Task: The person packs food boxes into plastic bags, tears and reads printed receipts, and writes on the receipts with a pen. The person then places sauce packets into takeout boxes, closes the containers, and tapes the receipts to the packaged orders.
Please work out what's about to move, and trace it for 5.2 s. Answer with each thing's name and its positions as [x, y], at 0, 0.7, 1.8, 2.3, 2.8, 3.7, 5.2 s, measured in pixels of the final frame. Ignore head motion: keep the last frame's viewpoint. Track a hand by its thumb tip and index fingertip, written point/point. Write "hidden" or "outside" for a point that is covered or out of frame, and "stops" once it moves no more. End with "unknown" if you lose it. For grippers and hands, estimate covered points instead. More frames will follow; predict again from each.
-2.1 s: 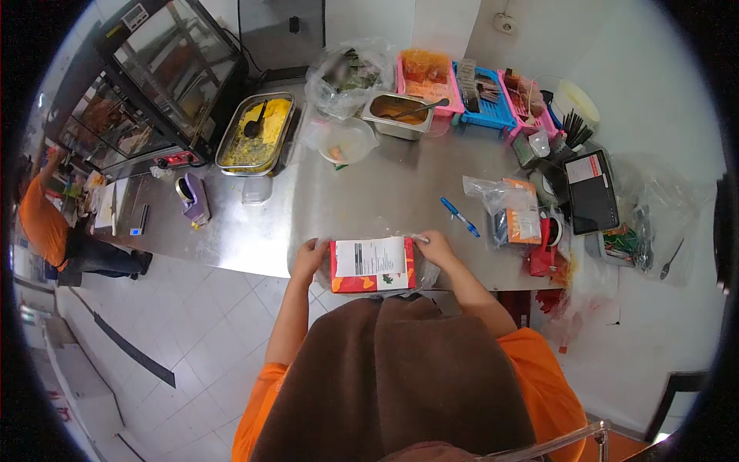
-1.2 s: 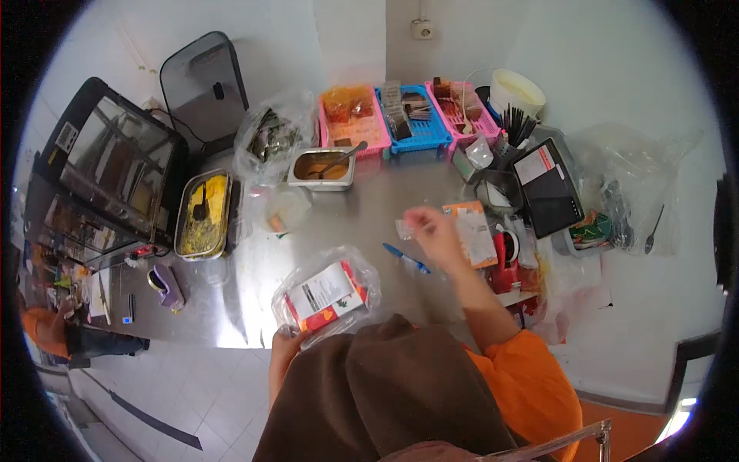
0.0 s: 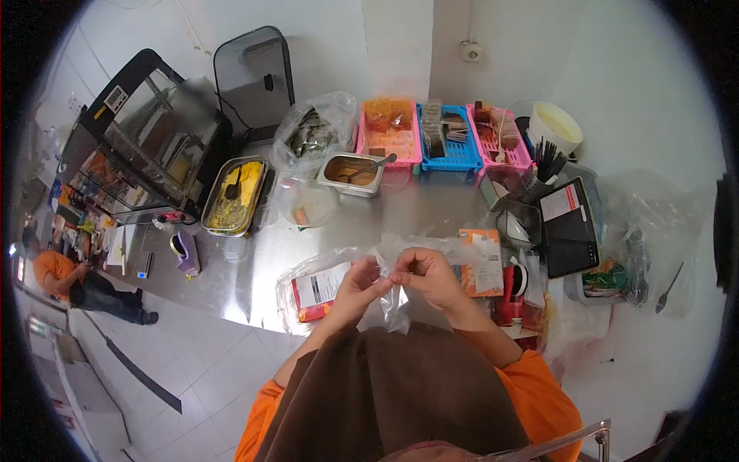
red food box with white label: [321, 291] [321, 291] [321, 291] [321, 291] [321, 291] [348, 311] [337, 299]
clear plastic carrier bag: [316, 288] [316, 288] [316, 288] [316, 288] [304, 303] [354, 312] [333, 285]
small clear plastic glove: [393, 286] [444, 216] hidden hidden hidden hidden hidden
left hand: [386, 282]/[382, 258] [394, 268]/[389, 253] [317, 341]/[325, 342] [279, 322]/[263, 322] [261, 333]/[260, 318] [322, 324]/[322, 324] [312, 256]/[263, 229]
right hand: [395, 277]/[398, 271] [462, 218]/[464, 205] [314, 333]/[313, 331] [366, 274]/[375, 263] [326, 241]/[329, 246] [391, 312]/[393, 316] [347, 230]/[344, 230]

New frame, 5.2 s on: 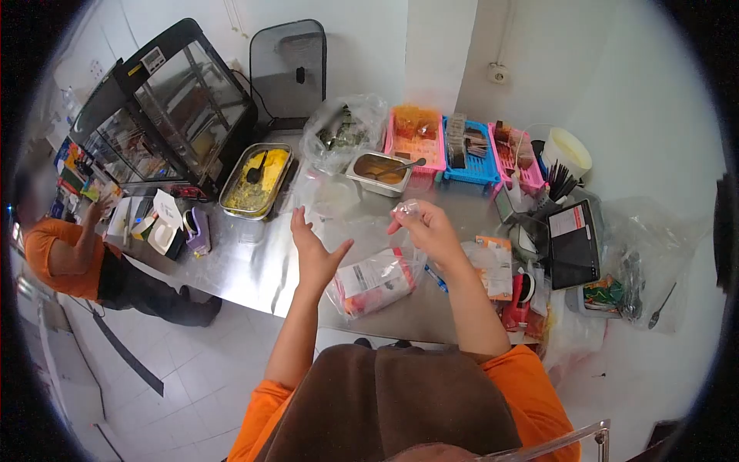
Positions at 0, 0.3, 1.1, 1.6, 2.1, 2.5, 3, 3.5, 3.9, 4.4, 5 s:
red food box with white label: [373, 282] [373, 282] [395, 278] [422, 255] [410, 263] [389, 265] [378, 276] [382, 286] [382, 289] [381, 283] [378, 281]
clear plastic carrier bag: [372, 268] [368, 270] [380, 280] [401, 246] [394, 261] [371, 260] [358, 270] [369, 288] [373, 291] [363, 280] [359, 285]
left hand: [349, 241]/[305, 208] [335, 237]/[333, 237] [393, 286]/[388, 261] [394, 234]/[397, 234] [383, 250]/[385, 251] [366, 259]/[365, 264] [355, 277]/[354, 274] [375, 297]/[370, 294] [379, 302]/[373, 297] [362, 297]/[367, 294] [365, 295]/[365, 290]
right hand: [398, 214]/[393, 215] [394, 222]/[393, 207] [334, 313]/[327, 302] [425, 265]/[404, 269] [531, 218]/[531, 217] [524, 231]/[526, 230] [536, 231]/[538, 232] [395, 268]/[393, 264] [383, 299]/[382, 291] [375, 305]/[374, 298] [375, 295]/[370, 288]

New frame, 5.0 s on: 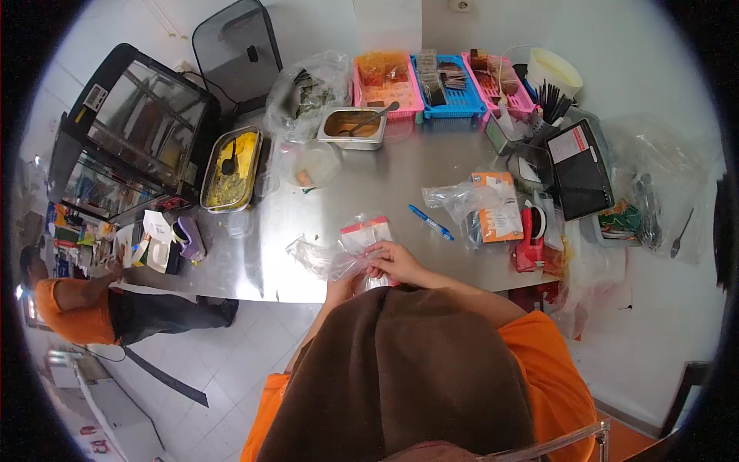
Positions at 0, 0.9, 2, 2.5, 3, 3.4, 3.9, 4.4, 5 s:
red food box with white label: [369, 246] [368, 245] hidden hidden hidden hidden hidden [441, 243] [441, 243]
clear plastic carrier bag: [352, 253] [364, 251] hidden hidden hidden hidden hidden [431, 218] [431, 218]
short printed receipt: hidden hidden hidden hidden hidden hidden outside outside [450, 374]
left hand: [361, 263]/[361, 257] [364, 272]/[366, 265] [454, 241]/[432, 223] [506, 403]/[507, 385] outside outside outside outside [437, 390]/[458, 371]

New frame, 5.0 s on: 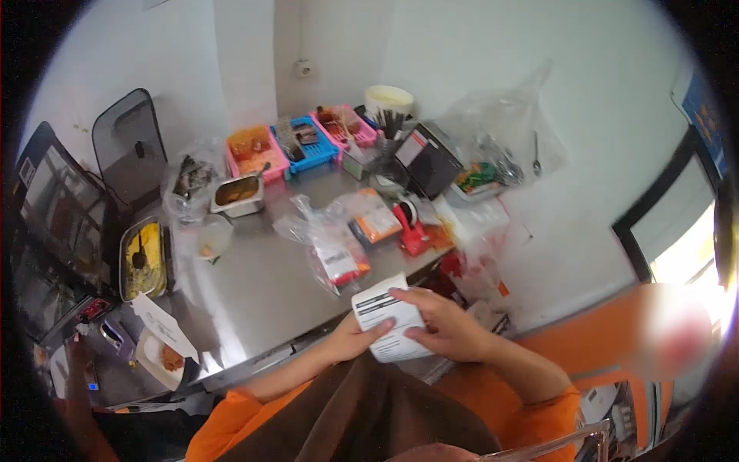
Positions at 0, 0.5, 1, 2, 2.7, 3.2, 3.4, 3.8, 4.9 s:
short printed receipt: [390, 303] [337, 249] [398, 210] [425, 216] hidden hidden hidden [370, 271] [363, 286]
long printed receipt: [387, 322] [315, 241] [388, 200] [433, 181] [403, 210] [366, 229] [359, 231] [350, 234] [358, 230]
left hand: [390, 323]/[397, 304] [314, 241]/[316, 237] [380, 209]/[376, 202] [416, 210]/[412, 201] [400, 247]/[397, 251] [371, 264]/[367, 275] [368, 259]/[365, 269] [364, 267]/[361, 275] [354, 285]/[351, 295]
right hand: [411, 325]/[394, 290] [417, 249]/[420, 241] [418, 233]/[417, 238] [432, 188]/[427, 182] [387, 190]/[383, 189] [341, 210]/[340, 209] [336, 214]/[338, 215] [328, 222]/[329, 220] [427, 248]/[429, 248]

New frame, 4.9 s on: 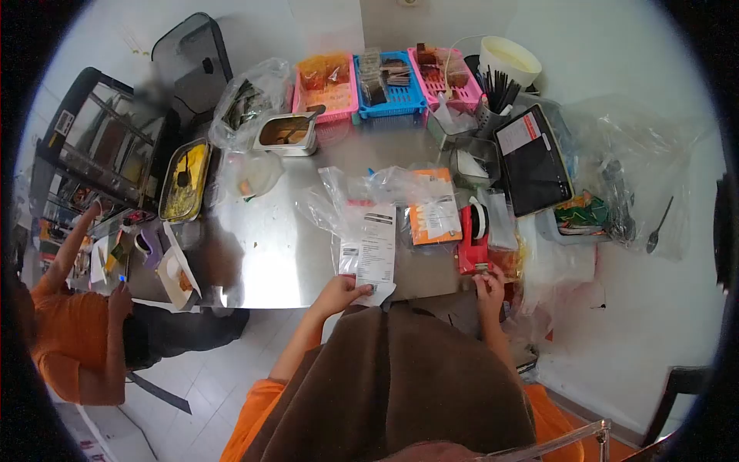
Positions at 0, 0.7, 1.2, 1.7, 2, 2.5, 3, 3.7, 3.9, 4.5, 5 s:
short printed receipt: [375, 296] [370, 296] [357, 291] [358, 265] [392, 264] [382, 264] [429, 268] [441, 213] stops
long printed receipt: [376, 247] [377, 250] [401, 227] stops
left hand: [368, 289]/[363, 296] [368, 288]/[363, 293] [350, 297]/[345, 300] [356, 277]/[346, 232] [392, 278]/[385, 226] [380, 278]/[372, 232] [420, 282]/[427, 258] [434, 243]/[441, 234] [437, 246]/[444, 235] [430, 248]/[435, 241] [410, 257]/[418, 247]
right hand: [478, 278]/[481, 277] [388, 275]/[397, 266] [415, 274]/[421, 269] [483, 263]/[484, 261] [490, 271]/[492, 272] [482, 278]/[502, 264] [481, 261]/[502, 229] [441, 170]/[443, 147] [438, 169]/[436, 148] [441, 248]/[436, 252] [437, 246]/[433, 259]

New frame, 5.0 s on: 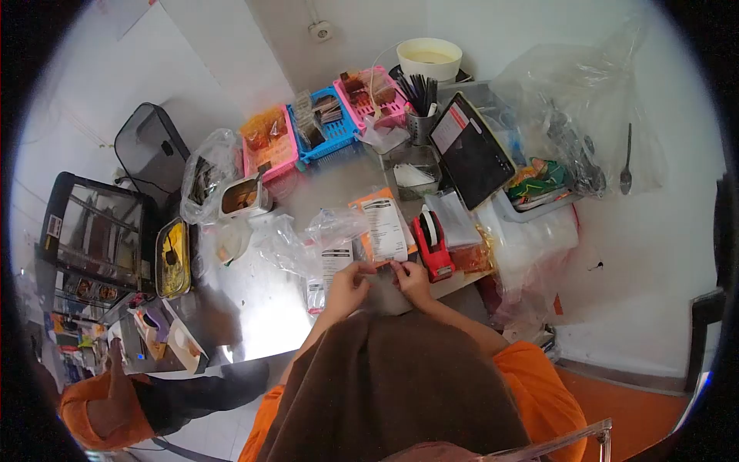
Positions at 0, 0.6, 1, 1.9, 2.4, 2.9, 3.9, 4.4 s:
red food box with white label: [327, 277] [331, 282] [302, 307] outside hidden outside hidden hidden
clear plastic carrier bag: [309, 261] [326, 277] [304, 304] outside hidden outside hidden hidden
bagged orange food box: [381, 228] [382, 223] [370, 339] outside outside outside hidden hidden
short printed receipt: [386, 229] [387, 222] [367, 343] outside outside outside hidden hidden
long printed receipt: [336, 266] [331, 284] [310, 314] outside hidden hidden hidden hidden
left hand: [365, 282]/[370, 270] [308, 289]/[308, 273] [287, 288]/[298, 279] outside unknown
right hand: [393, 263]/[395, 276] [354, 241]/[360, 229] [377, 355]/[384, 342] outside unknown

